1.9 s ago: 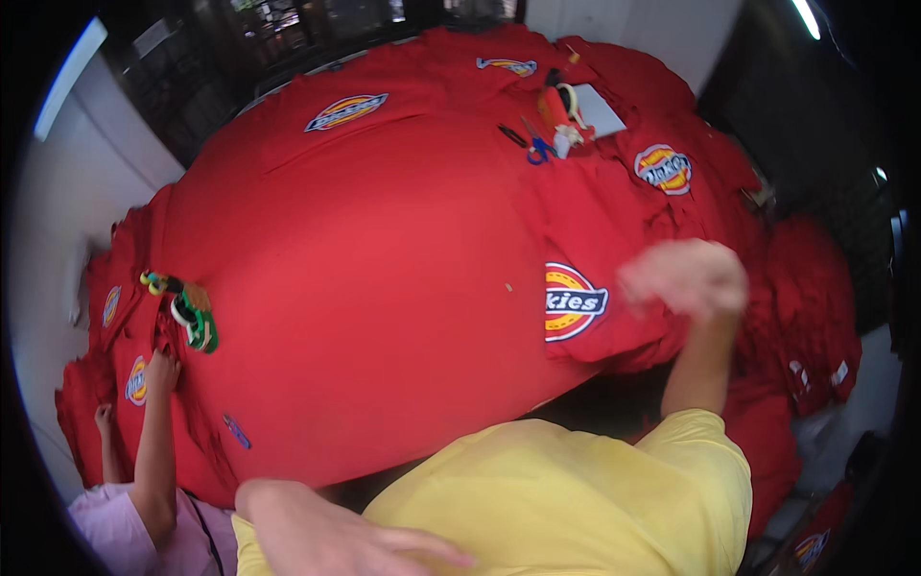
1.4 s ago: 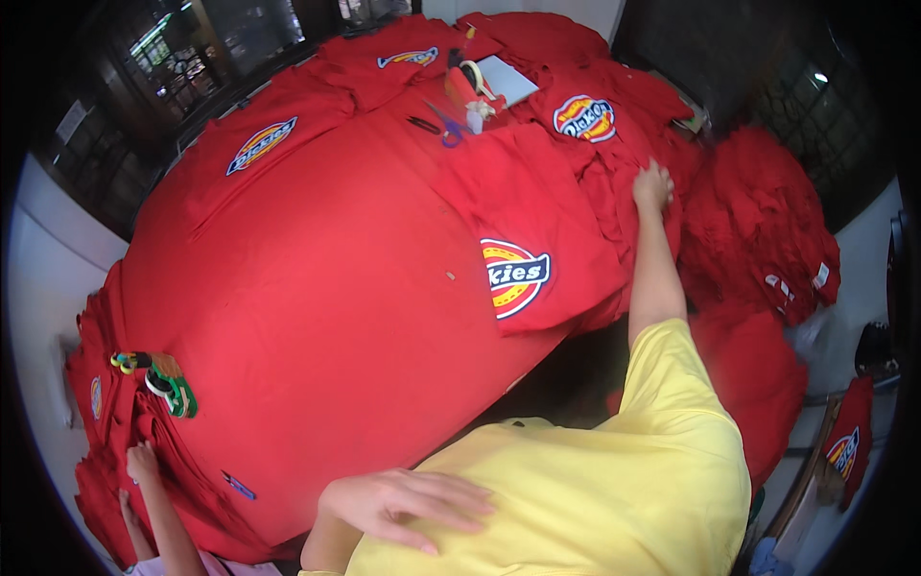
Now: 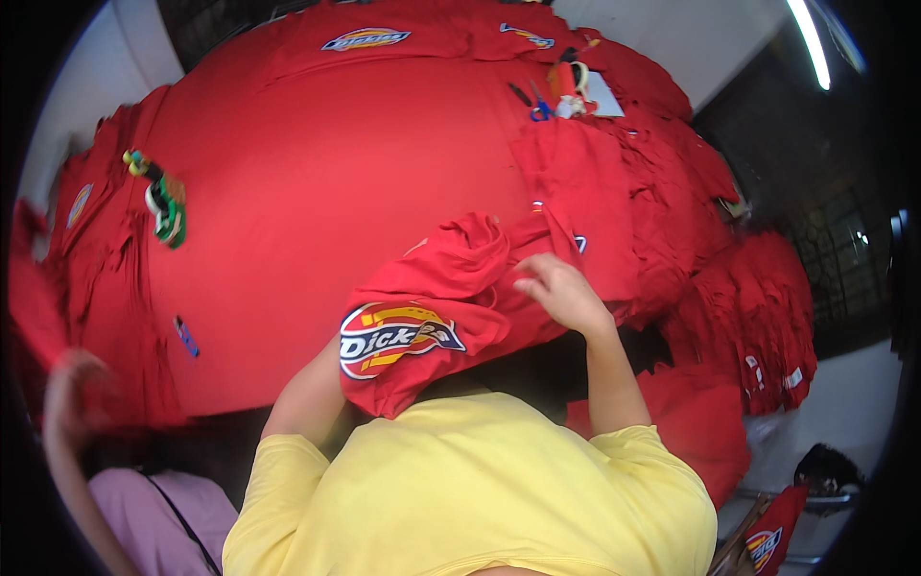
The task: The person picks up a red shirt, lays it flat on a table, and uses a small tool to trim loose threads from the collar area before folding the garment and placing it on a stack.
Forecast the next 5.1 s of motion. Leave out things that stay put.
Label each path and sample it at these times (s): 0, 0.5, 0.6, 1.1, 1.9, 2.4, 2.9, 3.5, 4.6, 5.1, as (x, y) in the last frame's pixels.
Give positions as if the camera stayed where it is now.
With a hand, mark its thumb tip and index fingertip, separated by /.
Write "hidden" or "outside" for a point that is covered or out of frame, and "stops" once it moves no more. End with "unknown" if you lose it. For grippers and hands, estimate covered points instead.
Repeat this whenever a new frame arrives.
red Dickies sleeveless shirt: (439, 302) (404, 338) (405, 378) (458, 462) (376, 461) (390, 468) (407, 262) (400, 257) (398, 256) (392, 254)
left hand: (426, 258)/(460, 268) (388, 321)/(369, 309) (382, 364)/(379, 357) (473, 505)/(478, 476) (284, 520)/(266, 491) (228, 500)/(210, 460) (276, 194)/(278, 173) (278, 171)/(290, 177) (311, 167)/(303, 161) (291, 173)/(286, 161)
right hand: (521, 285)/(523, 265) (397, 327)/(406, 306) (411, 358)/(415, 345) (416, 431)/(385, 389) (498, 339)/(480, 350) (640, 351)/(629, 324) (513, 120)/(487, 128) (469, 126)/(452, 132) (432, 134)/(443, 130) (379, 143)/(375, 135)

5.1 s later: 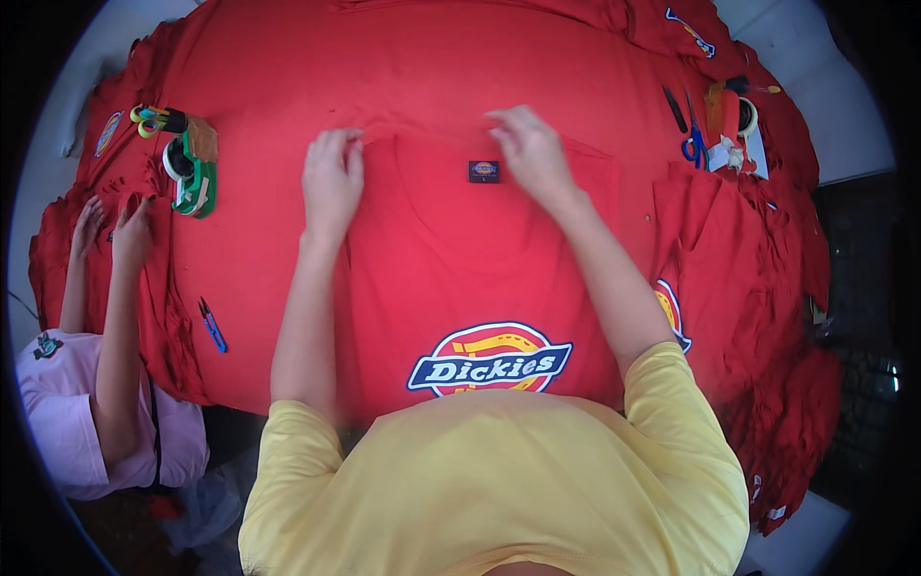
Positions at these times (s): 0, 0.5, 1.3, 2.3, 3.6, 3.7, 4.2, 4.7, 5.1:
red Dickies sleeveless shirt: (478, 281) (472, 275) (487, 280) (482, 285) (496, 303) (486, 297) (474, 304) stops
left hand: (362, 148)/(356, 127) (403, 180)/(349, 129) (340, 174)/(323, 188) (344, 143)/(366, 147) (313, 124)/(339, 121) (326, 138)/(347, 133) (406, 259)/(383, 220) (442, 293)/(428, 247) (477, 272)/(447, 217)
right hand: (496, 133)/(492, 120) (418, 105)/(425, 105) (625, 229)/(626, 221) (617, 130)/(577, 139) (691, 127)/(640, 114) (661, 118)/(608, 113) (614, 182)/(615, 160) (558, 196)/(566, 160) (573, 174)/(580, 143)

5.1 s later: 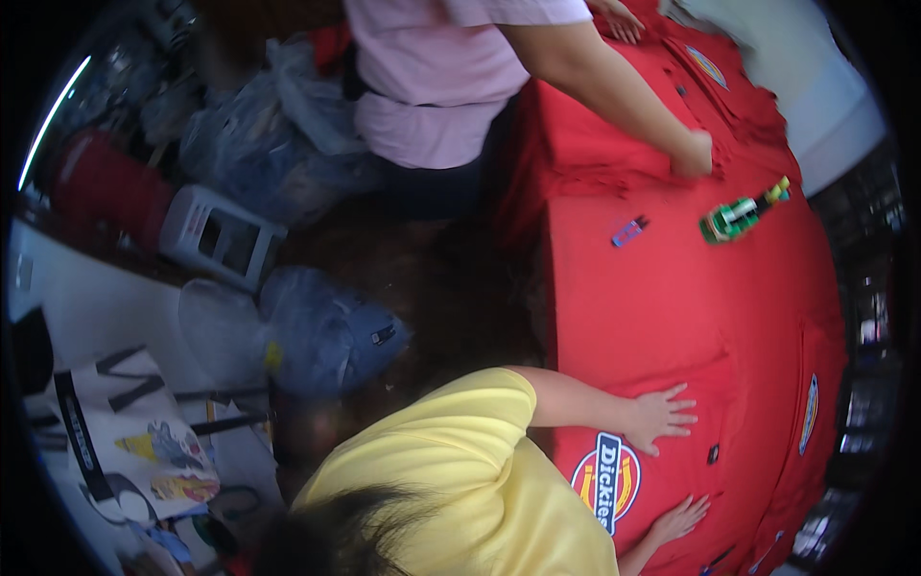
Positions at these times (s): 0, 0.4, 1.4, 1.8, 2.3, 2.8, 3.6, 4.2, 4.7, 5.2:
red Dickies sleeveless shirt: (655, 468) (655, 468) (655, 468) (655, 468) (655, 468) (642, 459) stops
small piece of masking tape: hidden hidden hidden hidden hidden hidden hidden outside (685, 548) (662, 410)
left hand: (654, 457)/(689, 430) (659, 454)/(692, 430) (326, 293)/(320, 284) (448, 352)/(430, 338) (705, 390)/(719, 378) (729, 375)/(731, 359) (648, 409)/(667, 414) (650, 413)/(667, 417) stops
right hand: (691, 498)/(708, 497) (693, 497)/(709, 493) (687, 493)/(706, 493) (684, 492)/(703, 494) (628, 464)/(647, 448) (716, 486)/(718, 495) outside outside (721, 549)/(722, 548) (671, 412)/(684, 420)

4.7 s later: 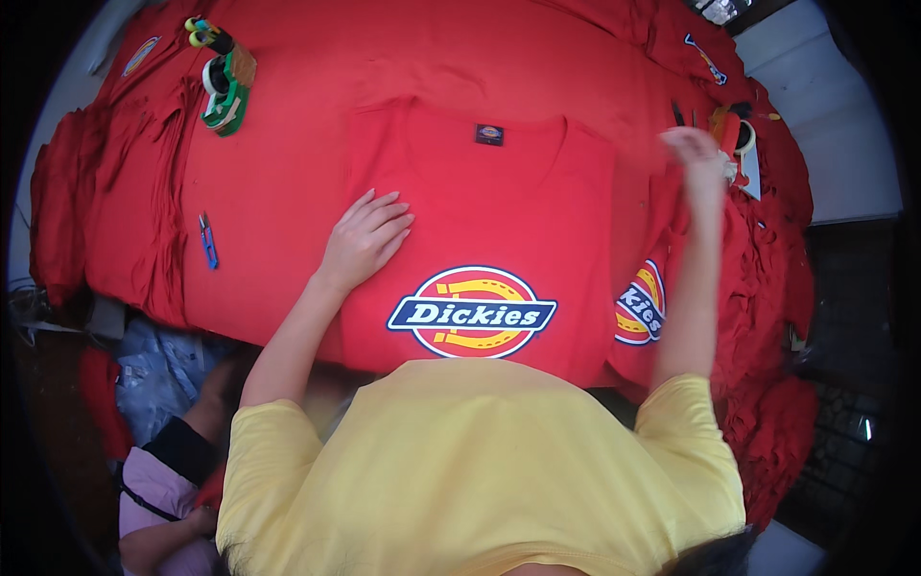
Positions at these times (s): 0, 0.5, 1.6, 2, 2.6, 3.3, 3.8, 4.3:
red Dickies sleeveless shirt: (482, 242) (482, 242) (481, 260) (488, 264) (469, 266) (435, 309) (460, 32) (439, 153)
small piece of masking tape: (657, 173) (433, 196) (430, 200) (427, 202) (422, 203) (391, 233) hidden hidden
left hand: (404, 229)/(410, 215) (410, 229)/(414, 217) (372, 243)/(383, 235) (391, 300)/(397, 283) (291, 321)/(288, 313) (167, 254)/(191, 235) unknown
right hand: (674, 146)/(674, 142) (428, 194)/(447, 175) (405, 272)/(416, 273) (474, 284)/(479, 292) (599, 338)/(615, 334) (708, 349)/(699, 330) (872, 192)/(866, 159) unknown

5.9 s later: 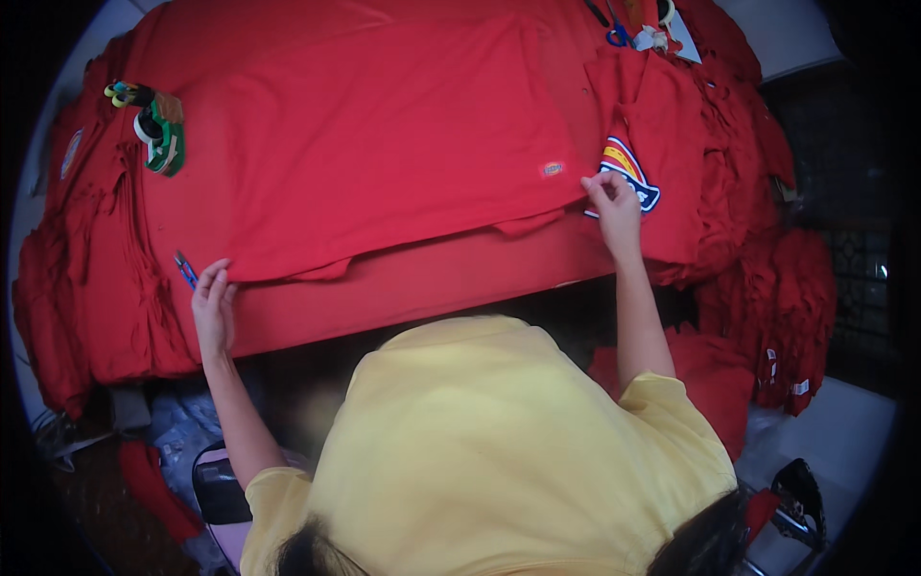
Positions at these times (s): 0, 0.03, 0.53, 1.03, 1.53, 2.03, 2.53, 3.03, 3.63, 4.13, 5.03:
red Dickies sleeveless shirt: (403, 151) (404, 149) (400, 161) (385, 157) (392, 187) (408, 191) outside (400, 134) (419, 131) (588, 60) (652, 160)
small piece of masking tape: hidden hidden hidden hidden hidden hidden hidden (328, 87) (328, 87) (489, 14) (676, 119)
left hand: (227, 281)/(224, 269) (219, 280)/(216, 267) (235, 290)/(227, 275) (240, 283)/(236, 266) (205, 334)/(216, 320) (233, 148)/(224, 157) unknown
right hand: (589, 186)/(593, 183) (591, 181)/(596, 178) (578, 207)/(584, 196) (576, 201)/(576, 180) (629, 222)/(613, 225) (557, 71)/(560, 78) outside (585, 182)/(599, 190) (422, 262)/(433, 234) (693, 45)/(710, 15) (738, 178)/(741, 176)

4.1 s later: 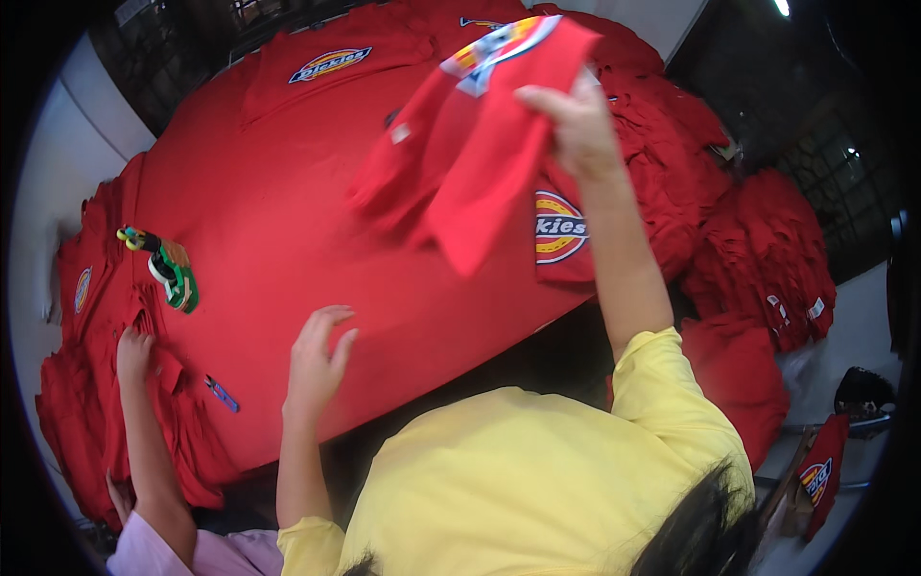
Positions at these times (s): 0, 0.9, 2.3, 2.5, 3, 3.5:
red Dickies sleeveless shirt: (472, 144) (568, 194) stops
red Dickies sleeveless shirt: hidden (664, 159) (419, 283) (429, 286) (406, 447) (433, 505)
small piece of masking tape: (400, 134) (581, 149) stops
left hand: (354, 335)/(350, 318) (355, 334)/(351, 315) (303, 336)/(284, 331) (382, 339)/(363, 328) (310, 516)/(299, 508) (332, 573)/(336, 553)
right hand: (530, 94)/(539, 57) (667, 167)/(669, 164) (389, 217)/(412, 207) (415, 306)/(416, 284) (451, 456)/(432, 443) (606, 368)/(562, 316)

